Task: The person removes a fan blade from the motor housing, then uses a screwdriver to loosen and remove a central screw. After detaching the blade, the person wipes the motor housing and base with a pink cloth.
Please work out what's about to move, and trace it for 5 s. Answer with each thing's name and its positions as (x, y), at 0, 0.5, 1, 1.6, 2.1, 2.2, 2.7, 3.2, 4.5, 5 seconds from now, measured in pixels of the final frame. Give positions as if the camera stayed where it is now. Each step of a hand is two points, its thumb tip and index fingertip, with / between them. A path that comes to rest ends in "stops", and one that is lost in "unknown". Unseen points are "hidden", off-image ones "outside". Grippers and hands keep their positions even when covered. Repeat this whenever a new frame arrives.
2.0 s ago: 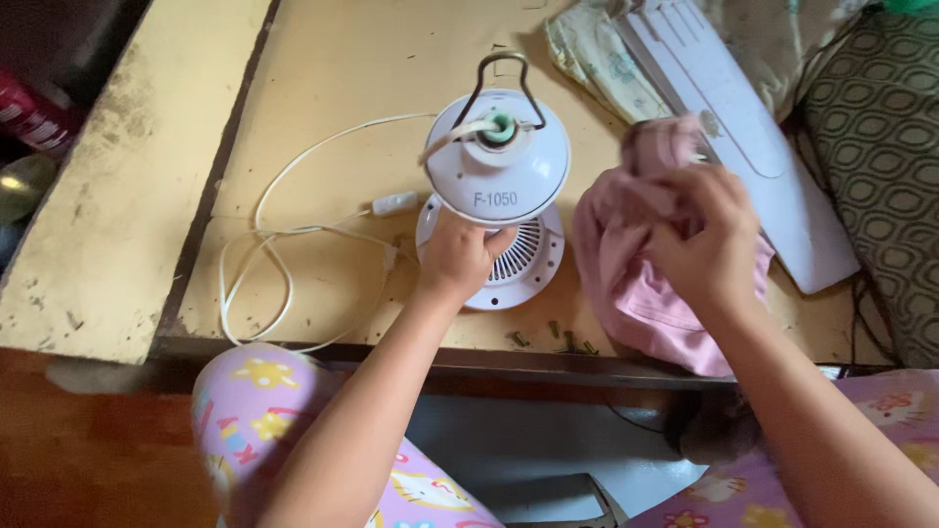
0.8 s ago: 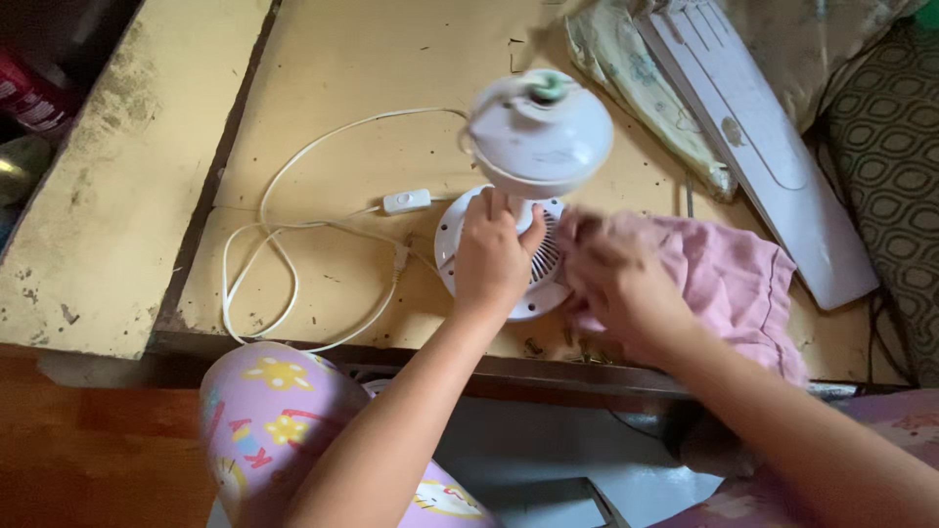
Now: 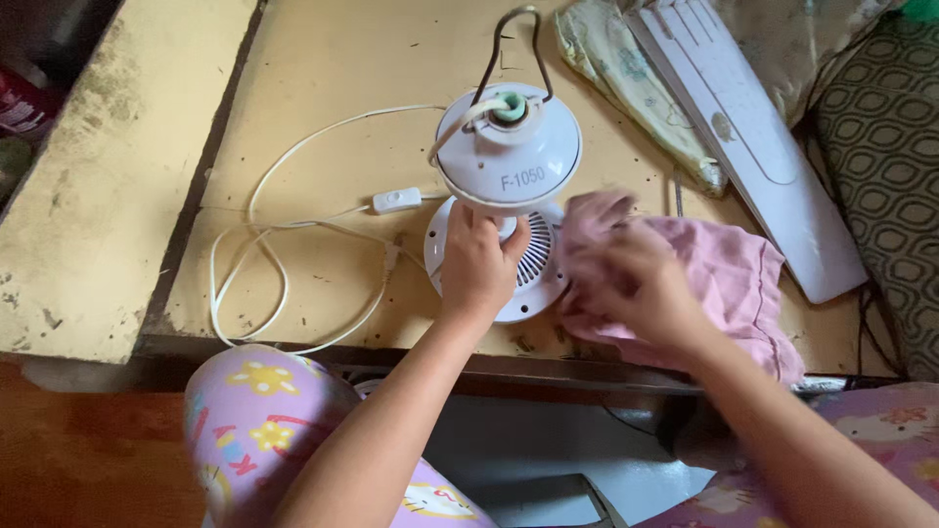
white fan motor housing with cord: (503, 202) (502, 199) (528, 181) (516, 189) (519, 193) (523, 191) (514, 188) (504, 199) (487, 221) (515, 208)
pink cloth: (687, 290) (682, 278) (691, 288) (689, 288) (680, 297) (679, 281) (682, 275) (667, 289) (656, 284) (670, 270)
left hand: (525, 219)/(503, 203) (529, 216)/(498, 213) (538, 234)/(515, 193) (535, 218)/(502, 188) (537, 219)/(505, 194) (536, 221)/(506, 197) (532, 217)/(503, 210) (513, 212)/(499, 197) (522, 216)/(523, 211) (542, 212)/(525, 217)
right hand: (591, 292)/(576, 255) (582, 260)/(552, 222) (677, 238)/(677, 213) (585, 277)/(563, 267) (582, 285)/(560, 279) (585, 267)/(568, 253) (590, 227)/(573, 212) (674, 250)/(674, 219) (641, 227)/(628, 205) (702, 220)/(722, 193)

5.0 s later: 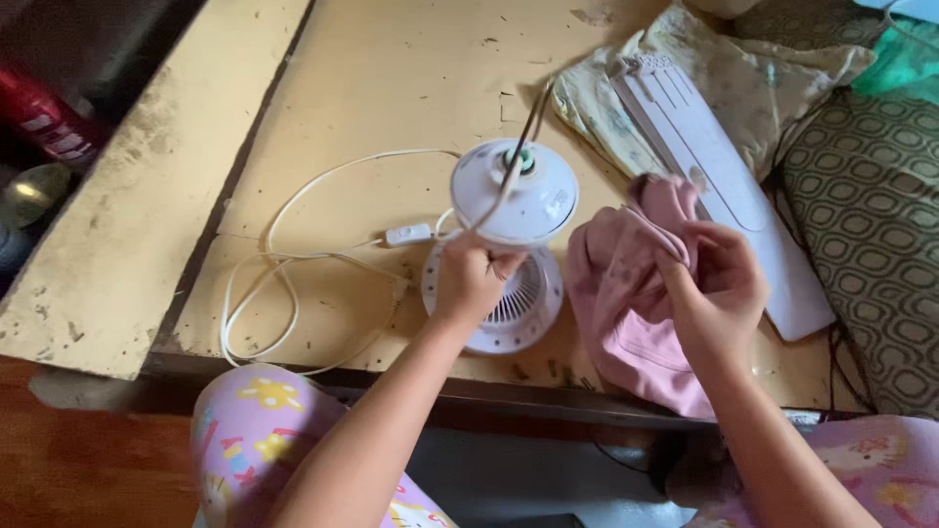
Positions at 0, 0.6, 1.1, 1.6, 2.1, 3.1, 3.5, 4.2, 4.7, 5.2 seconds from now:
white fan motor housing with cord: (505, 243) (478, 224) (440, 227) (453, 234) (459, 232) (479, 215) (453, 224) (462, 237) (478, 250) (471, 264)
pink cloth: (641, 298) (641, 284) (629, 292) (636, 293) (642, 316) (641, 299) (633, 302) (639, 325) (668, 316) (650, 310)
left hand: (529, 246)/(514, 252) (511, 229)/(511, 223) (520, 241)/(508, 234) (517, 238)/(511, 223) (513, 229)/(500, 217) (512, 237)/(498, 229) (511, 234)/(499, 226) (513, 236)/(504, 229) (515, 245)/(507, 225) (511, 260)/(515, 238)
right hand: (666, 254)/(681, 231) (544, 231)/(527, 206) (620, 221)/(618, 199) (566, 285)/(546, 267) (667, 263)/(661, 250) (556, 296)/(537, 281) (553, 301)/(541, 289) (539, 337)/(527, 325) (587, 311)/(571, 273) (521, 276)/(521, 259)

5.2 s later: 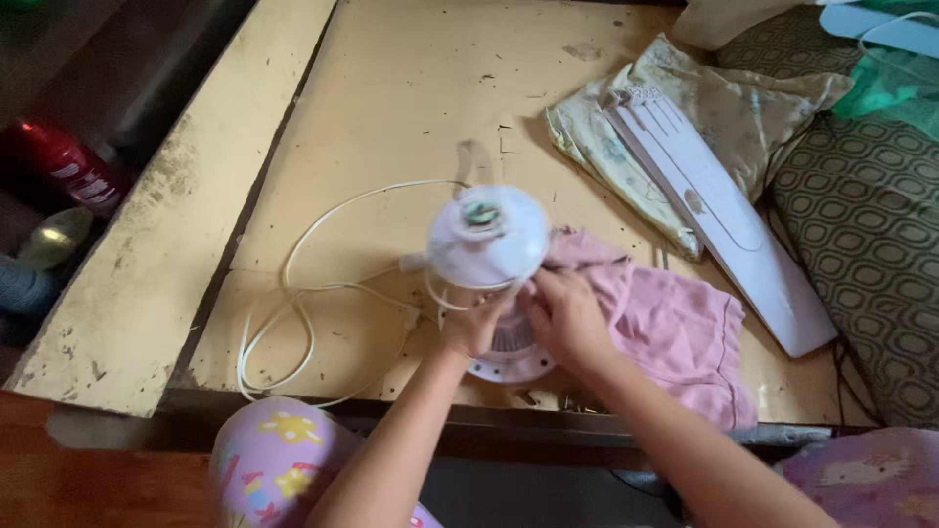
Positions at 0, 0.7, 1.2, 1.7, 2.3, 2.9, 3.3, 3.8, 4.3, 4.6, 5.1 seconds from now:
white fan motor housing with cord: (496, 283) (500, 288) (482, 275) (408, 146) (390, 161) stops
pink cloth: (657, 326) (656, 325) (673, 342) (663, 330) (682, 348) (768, 365) stops
stack of white fan blades: (716, 217) (716, 217) (716, 217) (716, 217) (716, 217) (716, 217) (716, 217) (716, 226) (715, 222) (730, 215) (744, 227)
left hand: (521, 281)/(524, 261) (530, 286)/(519, 280) (493, 261)/(484, 251) (424, 145)/(411, 135) (549, 240)/(532, 219) (702, 226)/(679, 174) (722, 299)/(709, 292) (761, 311)/(667, 281) (709, 280)/(694, 280) (683, 292)/(668, 312) (499, 291)/(496, 306)
right hand: (531, 296)/(530, 281) (536, 291)/(527, 274) (695, 279)/(686, 251) (647, 299)/(645, 271) (664, 276)/(660, 242) (899, 276)/(774, 239) outside/(938, 267) (917, 292)/(916, 281) (760, 273)/(791, 254) (693, 342)/(765, 285) (705, 322)/(784, 299)

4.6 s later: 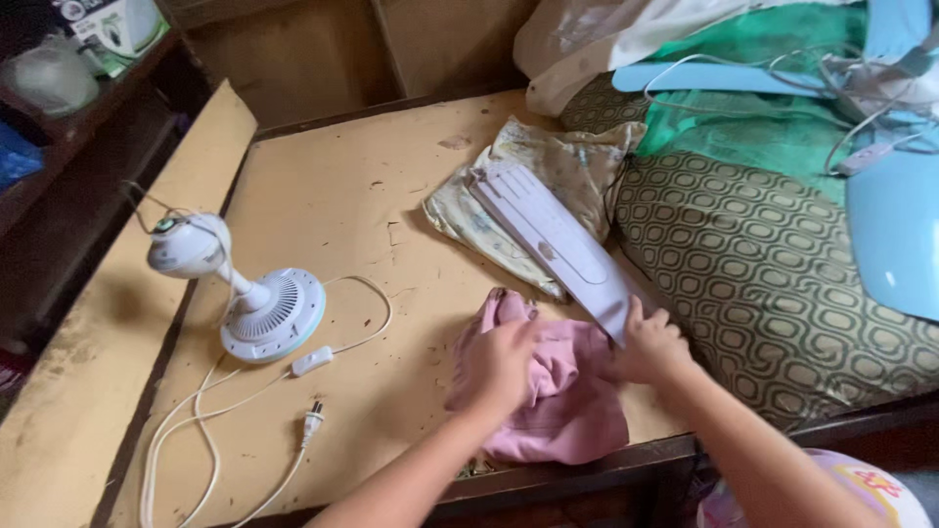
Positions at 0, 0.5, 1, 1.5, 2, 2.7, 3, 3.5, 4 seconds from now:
stack of white fan blades: (565, 252) (559, 264) (548, 251) (548, 251) (548, 251) (564, 257) (567, 254) (481, 249) (348, 361)
left hand: (542, 328)/(540, 348) (385, 367)/(388, 381) (423, 349)/(425, 370) (617, 311)/(604, 241) (526, 271)/(533, 287) (528, 381)/(525, 336) (528, 362)/(526, 327) (449, 312)/(495, 296) (360, 379)/(423, 361)
right hand: (598, 366)/(645, 298) (600, 345)/(662, 307) (597, 299)/(616, 247) (642, 250)/(579, 244) (652, 254)/(591, 254) (607, 340)/(640, 283) (615, 308)/(673, 244) (474, 380)/(532, 312) (425, 429)/(460, 368)

